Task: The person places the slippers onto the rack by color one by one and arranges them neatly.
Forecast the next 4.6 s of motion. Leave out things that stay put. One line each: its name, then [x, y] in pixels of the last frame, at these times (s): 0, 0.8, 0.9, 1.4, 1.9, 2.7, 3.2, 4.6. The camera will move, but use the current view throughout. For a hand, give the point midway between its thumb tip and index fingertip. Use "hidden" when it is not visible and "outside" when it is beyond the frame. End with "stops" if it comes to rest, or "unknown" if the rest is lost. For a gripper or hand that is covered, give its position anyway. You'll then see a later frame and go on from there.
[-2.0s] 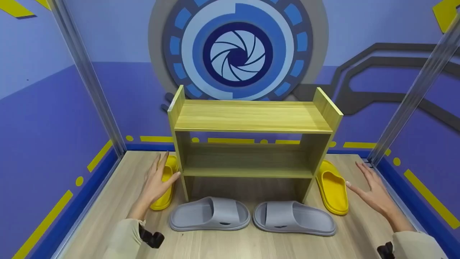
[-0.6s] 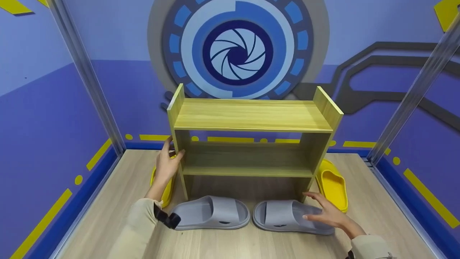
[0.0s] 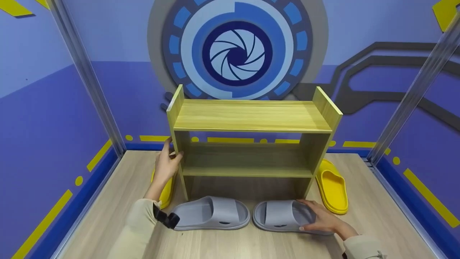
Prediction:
gray slide slipper: [293, 217] [292, 218] [292, 217] [293, 218] [297, 216] [303, 210] [305, 207] [310, 181]
right hand: [301, 215] [301, 218] [301, 218] [302, 220] [309, 218] [315, 211] [318, 209] [326, 184]

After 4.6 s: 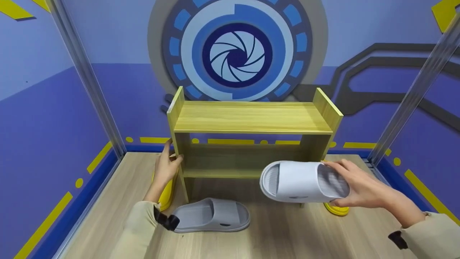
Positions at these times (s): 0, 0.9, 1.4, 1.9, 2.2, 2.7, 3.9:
gray slide slipper: [310, 182] [311, 145] [304, 131] [301, 128] [298, 126] [287, 121] [278, 113]
right hand: [327, 185] [332, 151] [323, 138] [314, 131] [310, 127] [295, 123] [282, 118]

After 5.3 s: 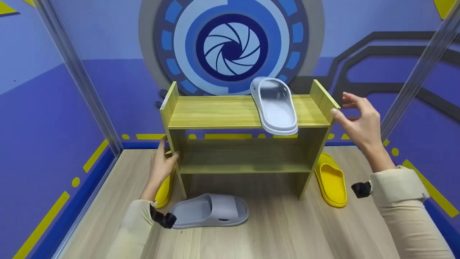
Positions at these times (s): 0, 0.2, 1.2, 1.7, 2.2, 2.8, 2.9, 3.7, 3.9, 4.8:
left hand: [177, 146] [177, 146] [177, 146] [177, 146] [178, 149] [212, 180] [214, 183] [218, 204] [217, 208] [205, 212]
right hand: [339, 106] [335, 118] [319, 147] stops

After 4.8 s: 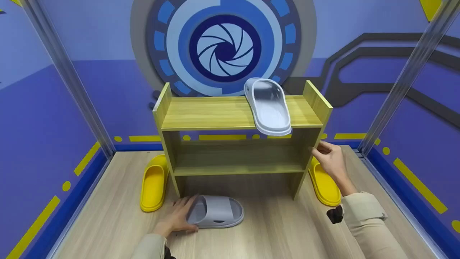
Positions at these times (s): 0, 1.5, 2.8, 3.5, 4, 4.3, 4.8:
gray slide slipper: [203, 212] [205, 212] [220, 204] [225, 198] [227, 192] [226, 186] [227, 178]
left hand: [200, 214] [199, 213] [210, 204] [213, 198] [214, 192] [213, 187] [212, 179]

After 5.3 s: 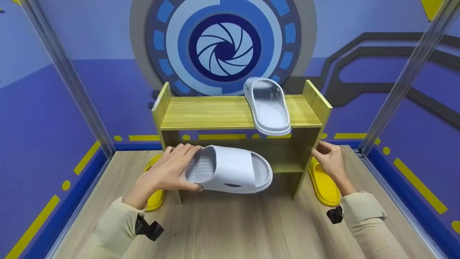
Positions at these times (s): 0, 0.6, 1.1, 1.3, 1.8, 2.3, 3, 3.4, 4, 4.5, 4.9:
gray slide slipper: [221, 169] [217, 153] [208, 135] [204, 130] [206, 122] [205, 117] [209, 111] [211, 112] [211, 115] [219, 114] [223, 110]
left hand: [206, 171] [200, 156] [193, 141] [190, 137] [194, 129] [197, 124] [205, 121] [200, 123] [201, 131] [215, 131] [221, 128]

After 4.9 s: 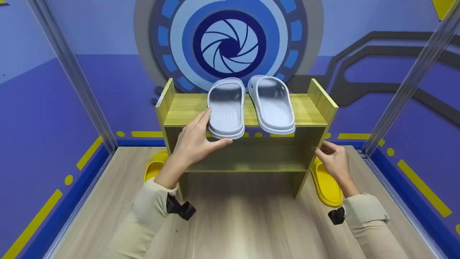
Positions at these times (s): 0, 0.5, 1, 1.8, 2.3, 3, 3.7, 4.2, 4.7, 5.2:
left hand: [224, 125] [225, 122] [217, 124] [161, 149] [151, 167] [154, 188] [156, 195] stops

